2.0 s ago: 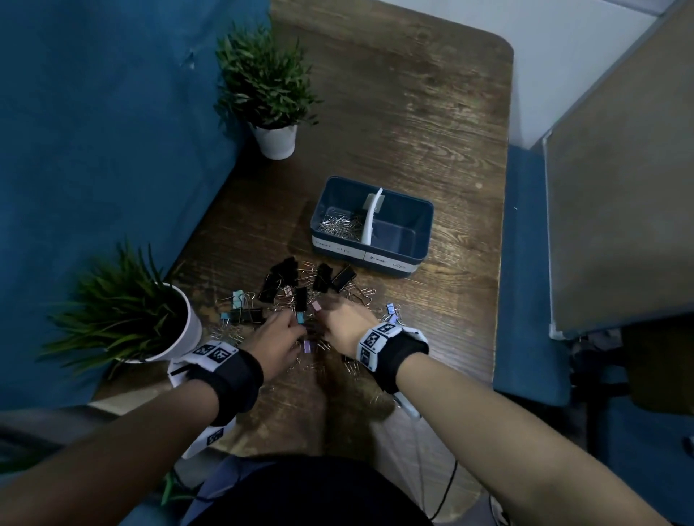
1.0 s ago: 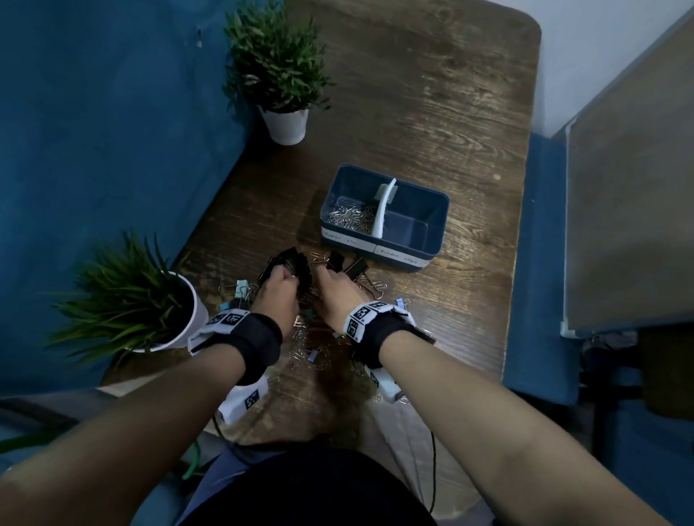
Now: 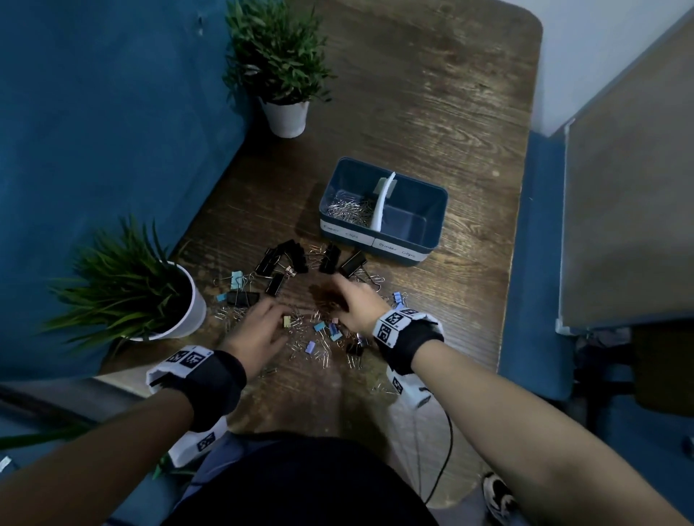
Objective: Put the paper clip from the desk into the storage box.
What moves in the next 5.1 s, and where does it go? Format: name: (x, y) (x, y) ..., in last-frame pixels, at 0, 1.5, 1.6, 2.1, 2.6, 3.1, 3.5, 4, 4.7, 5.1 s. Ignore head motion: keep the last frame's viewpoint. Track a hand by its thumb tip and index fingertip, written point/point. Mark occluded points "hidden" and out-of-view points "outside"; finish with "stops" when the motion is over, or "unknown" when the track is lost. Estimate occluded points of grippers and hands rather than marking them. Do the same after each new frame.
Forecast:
bunch of silver paper clips: hidden (306, 315) (304, 299) (347, 187) hidden hidden hidden hidden hidden hidden
bunch of silver paper clips: hidden (325, 315) (336, 295) (355, 191) hidden hidden hidden hidden hidden hidden
left hand: (288, 338)/(293, 308) (307, 317)/(307, 317) (305, 299)/(305, 299) (347, 184)/(341, 188) (332, 361)/(340, 329) (312, 333)/(315, 329) (312, 324)/(315, 311) (313, 341)/(316, 334) (283, 367)/(285, 346) (292, 373)/(291, 345)
right hand: (336, 312)/(327, 280) (328, 327)/(328, 300) (338, 309)/(339, 287) (360, 188)/(363, 179) (357, 363)/(351, 340) (380, 348)/(368, 339) (349, 352)/(331, 339) (366, 346)/(353, 341) (334, 343)/(333, 311) (325, 357)/(327, 319)

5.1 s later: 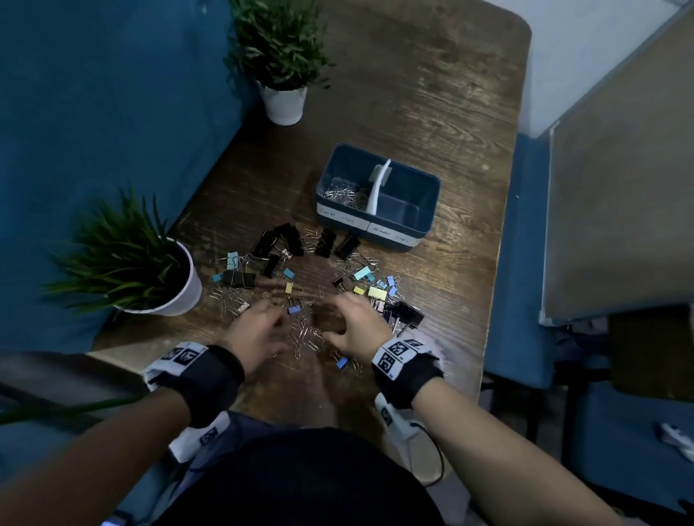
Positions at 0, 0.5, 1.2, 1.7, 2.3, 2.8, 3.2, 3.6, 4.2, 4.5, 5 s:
bunch of silver paper clips: hidden (306, 333) (306, 333) (303, 305) (306, 309) (345, 165) hidden hidden hidden hidden hidden
large black binder clip: (408, 314) (408, 314) (408, 314) (408, 314) (408, 314) (408, 314) (409, 309) (411, 303) (392, 335) (376, 348) (383, 354)
left hand: (287, 351)/(286, 324) (297, 353)/(300, 324) (294, 350)/(299, 308) (294, 323)/(303, 311) (300, 313)/(300, 320) (340, 171)/(340, 176) (333, 179)/(332, 175) (368, 260)/(368, 246) (336, 277)/(342, 276) (351, 299)/(363, 289) (349, 295)/(362, 276)
right hand: (320, 335)/(322, 299) (326, 341)/(325, 319) (317, 360)/(315, 317) (333, 319)/(314, 301) (337, 304)/(339, 300) (363, 164)/(366, 160) (379, 194)/(378, 186) (403, 305)/(406, 285) (398, 345)/(389, 322) (377, 329)/(373, 313) (396, 314)/(392, 302)

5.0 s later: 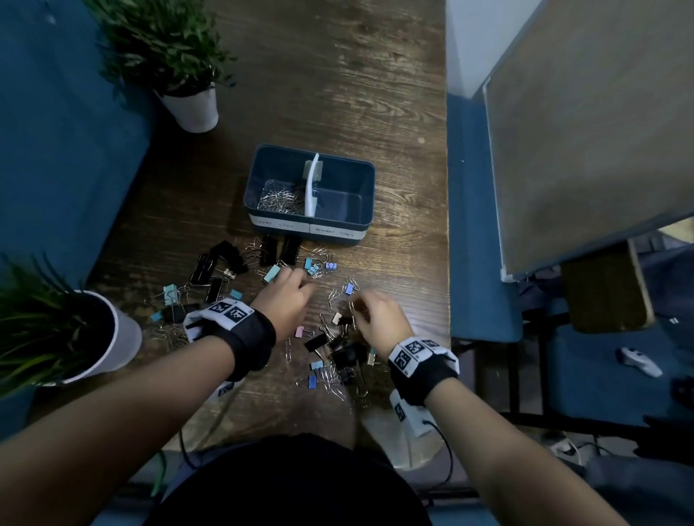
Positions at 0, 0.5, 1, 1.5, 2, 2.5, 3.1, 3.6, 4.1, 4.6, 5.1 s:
bunch of silver paper clips: hidden hidden hidden hidden hidden (312, 316) (294, 311) (271, 165) hidden hidden hidden
bunch of silver paper clips: hidden hidden hidden hidden hidden (343, 307) (356, 308) (299, 179) hidden hidden hidden
large black binder clip: (349, 355) (349, 355) (349, 355) (349, 355) (349, 355) (349, 355) (349, 355) (349, 355) (349, 355) (355, 351) (323, 313)
left hand: (303, 304)/(314, 280) (312, 311)/(328, 284) (299, 296)/(306, 276) (328, 333)/(332, 297) (328, 303)/(328, 296) (302, 309)/(310, 311) (303, 299)/(304, 302) (260, 170)/(265, 168) (288, 235)/(292, 228) (344, 374)/(373, 352) (314, 343)/(319, 316)
right hand: (355, 312)/(349, 301) (345, 287)/(336, 271) (332, 281)/(325, 264) (353, 325)/(334, 287) (356, 313)/(335, 285) (353, 312)/(351, 283) (356, 312)/(363, 289) (297, 189)/(310, 169) (319, 228)/(320, 209) (378, 365)/(373, 346) (360, 390)/(353, 375)

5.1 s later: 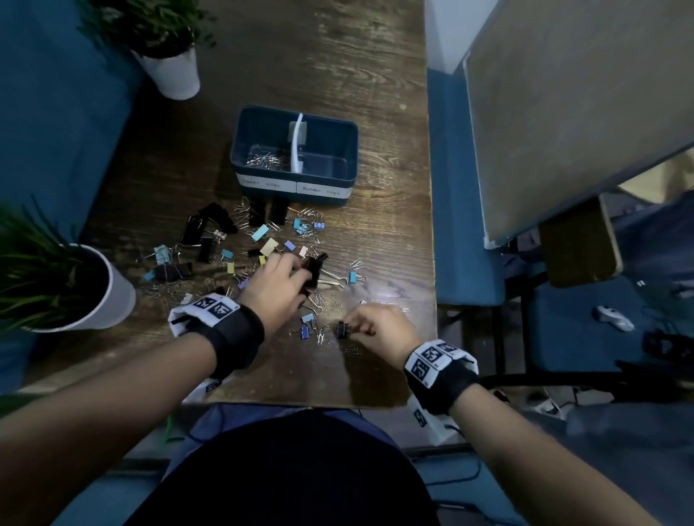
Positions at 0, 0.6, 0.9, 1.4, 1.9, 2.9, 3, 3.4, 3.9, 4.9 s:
bunch of silver paper clips: hidden hidden hidden (310, 315) (309, 319) (296, 319) (293, 317) (295, 313) (324, 292) hidden
left hand: (306, 295)/(310, 270) (284, 337)/(285, 319) (287, 331)/(302, 318) (251, 313)/(254, 274) (265, 306)/(281, 277) (257, 297)/(267, 293) (257, 299)/(268, 294) (262, 288)/(267, 289) (248, 253)/(246, 250) (246, 160)/(251, 152)
right hand: (352, 337)/(344, 324) (350, 368)/(353, 338) (318, 332)/(320, 313) (307, 337)/(312, 298) (303, 332)/(303, 299) (291, 333)/(297, 300) (295, 331)/(296, 300) (312, 318)/(298, 299) (324, 303)/(326, 285) (285, 193)/(287, 179)

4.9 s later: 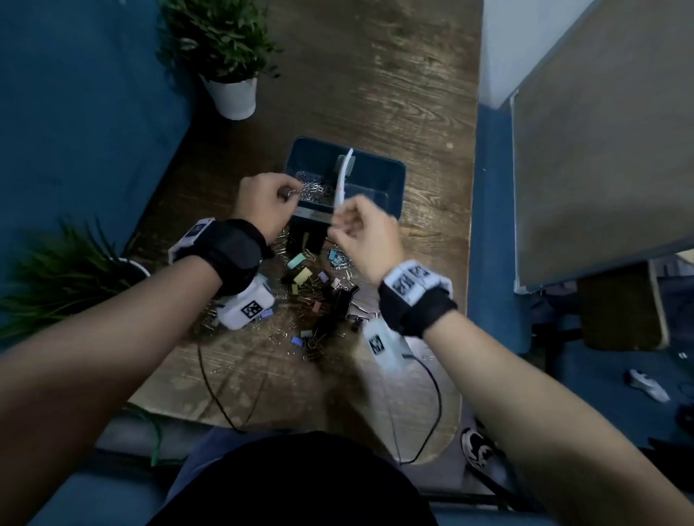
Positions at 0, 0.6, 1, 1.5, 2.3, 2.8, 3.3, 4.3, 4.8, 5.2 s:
bunch of silver paper clips: hidden hidden hidden (291, 343) (280, 280) (272, 231) (297, 181) hidden hidden hidden
large black binder clip: (208, 290) (208, 290) (208, 290) (208, 290) (208, 290) (208, 290) (208, 290) (208, 290) (208, 290) (234, 284)
left hand: (296, 194)/(301, 186) (291, 339)/(304, 319) (276, 359)/(290, 324) (274, 340)/(288, 329) (268, 333)/(271, 334) (267, 235)/(265, 227) (296, 183)/(291, 176) (194, 340)/(196, 308) (192, 338)/(195, 303) (230, 323)/(246, 305)
right hand: (330, 232)/(335, 219) (332, 338)/(321, 316) (318, 366)/(321, 343) (319, 349)/(309, 333) (318, 359)/(317, 334) (328, 278)/(327, 262) (328, 179)/(340, 169) (293, 342)/(279, 334) (279, 326)/(271, 313) (275, 325)/(265, 312)

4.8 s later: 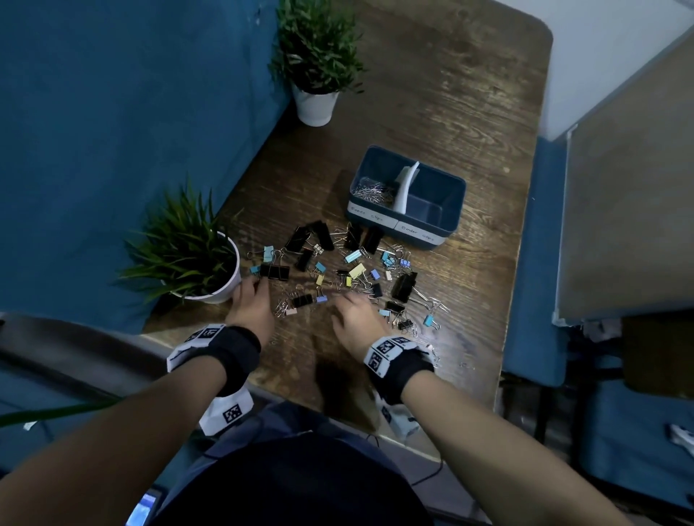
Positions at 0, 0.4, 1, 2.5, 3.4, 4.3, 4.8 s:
large black binder clip: (274, 271) (298, 269) (295, 263) stops
left hand: (257, 310)/(263, 281) (291, 303)/(306, 289) (275, 299)/(279, 276) (296, 340)/(298, 314) (294, 347)/(292, 308) (292, 330)/(298, 305) (296, 333)/(305, 322)
right hand: (336, 311)/(328, 299) (331, 310)/(323, 297) (352, 298)/(351, 291) (338, 344)/(320, 310) (351, 353)/(366, 316) (344, 343)/(343, 312) (341, 343)/(327, 313)

